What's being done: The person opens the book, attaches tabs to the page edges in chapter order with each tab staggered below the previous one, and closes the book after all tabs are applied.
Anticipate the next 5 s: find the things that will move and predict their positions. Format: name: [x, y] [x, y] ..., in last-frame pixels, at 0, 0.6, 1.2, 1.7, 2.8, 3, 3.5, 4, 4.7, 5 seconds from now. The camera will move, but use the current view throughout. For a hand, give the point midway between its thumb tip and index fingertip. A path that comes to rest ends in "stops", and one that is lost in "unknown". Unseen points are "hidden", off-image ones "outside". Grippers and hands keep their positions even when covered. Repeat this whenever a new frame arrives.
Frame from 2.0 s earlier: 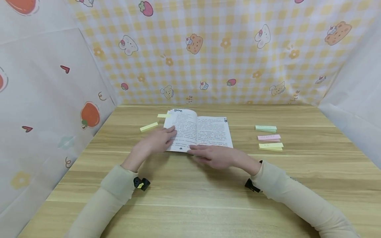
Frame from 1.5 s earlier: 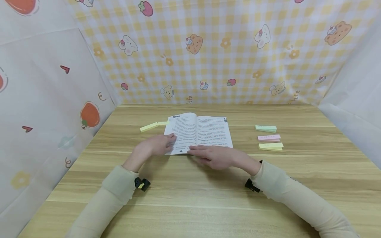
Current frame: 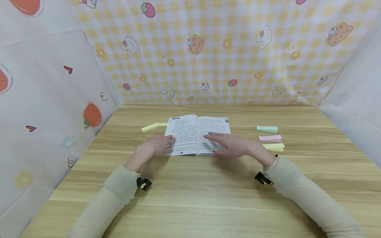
right hand: [206, 146] [216, 145] [223, 144] [225, 143] [221, 146] [221, 146] [218, 146] [214, 145] [211, 144] [211, 144]

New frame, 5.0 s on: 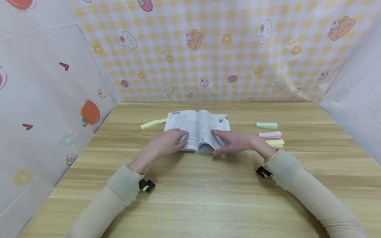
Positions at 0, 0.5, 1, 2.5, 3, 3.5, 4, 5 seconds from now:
left hand: [186, 139] [198, 139] [198, 140] [196, 140] [198, 140] [199, 137] [197, 130] [189, 118]
right hand: [211, 141] [209, 140] [208, 139] [213, 126] [205, 125] [203, 126] [200, 129] [192, 147]

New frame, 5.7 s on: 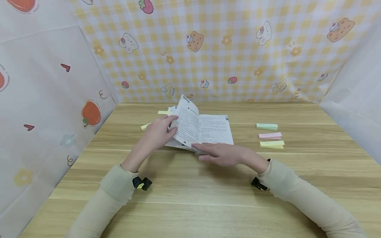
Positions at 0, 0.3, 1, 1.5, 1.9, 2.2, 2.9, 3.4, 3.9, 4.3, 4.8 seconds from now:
left hand: [175, 123] [172, 126] [170, 133] [169, 141] [169, 144] [169, 143] [172, 144] [170, 147] stops

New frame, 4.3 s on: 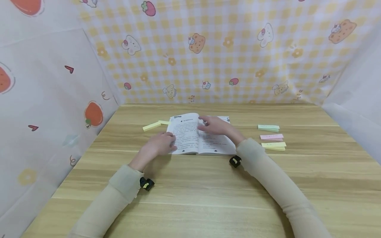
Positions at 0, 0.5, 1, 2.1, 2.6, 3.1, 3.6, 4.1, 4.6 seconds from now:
right hand: [196, 123] [195, 121] [193, 122] [195, 133] [194, 136] [194, 139] [194, 146] [194, 149] [195, 152]

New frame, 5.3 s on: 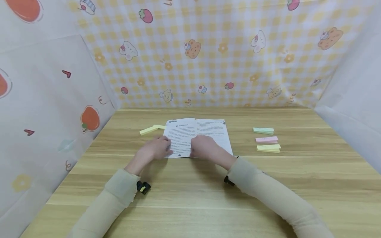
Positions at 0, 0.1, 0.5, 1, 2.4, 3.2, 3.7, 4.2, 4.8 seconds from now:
right hand: [191, 157] [191, 159] [192, 158] [188, 142] [220, 110] [244, 103] [255, 104] [262, 108] [266, 117]

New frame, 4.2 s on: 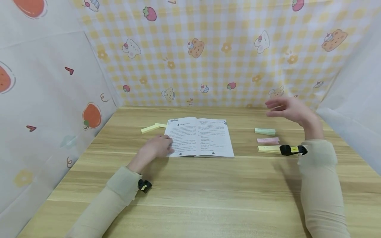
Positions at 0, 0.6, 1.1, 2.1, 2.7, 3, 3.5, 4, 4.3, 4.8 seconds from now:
green sticky tab pad: [265, 131] [265, 131] [265, 131] [265, 131] [265, 131] [264, 130] [265, 128] [264, 122] [264, 119] [261, 113]
left hand: [168, 152] [168, 152] [169, 151] [169, 151] [169, 151] [168, 152] [169, 150] [170, 147] [172, 143] [174, 131]
right hand: [265, 109] [268, 118] [271, 127] [269, 134] [268, 133] [268, 132] [268, 130] [268, 124] [268, 121] [265, 117]

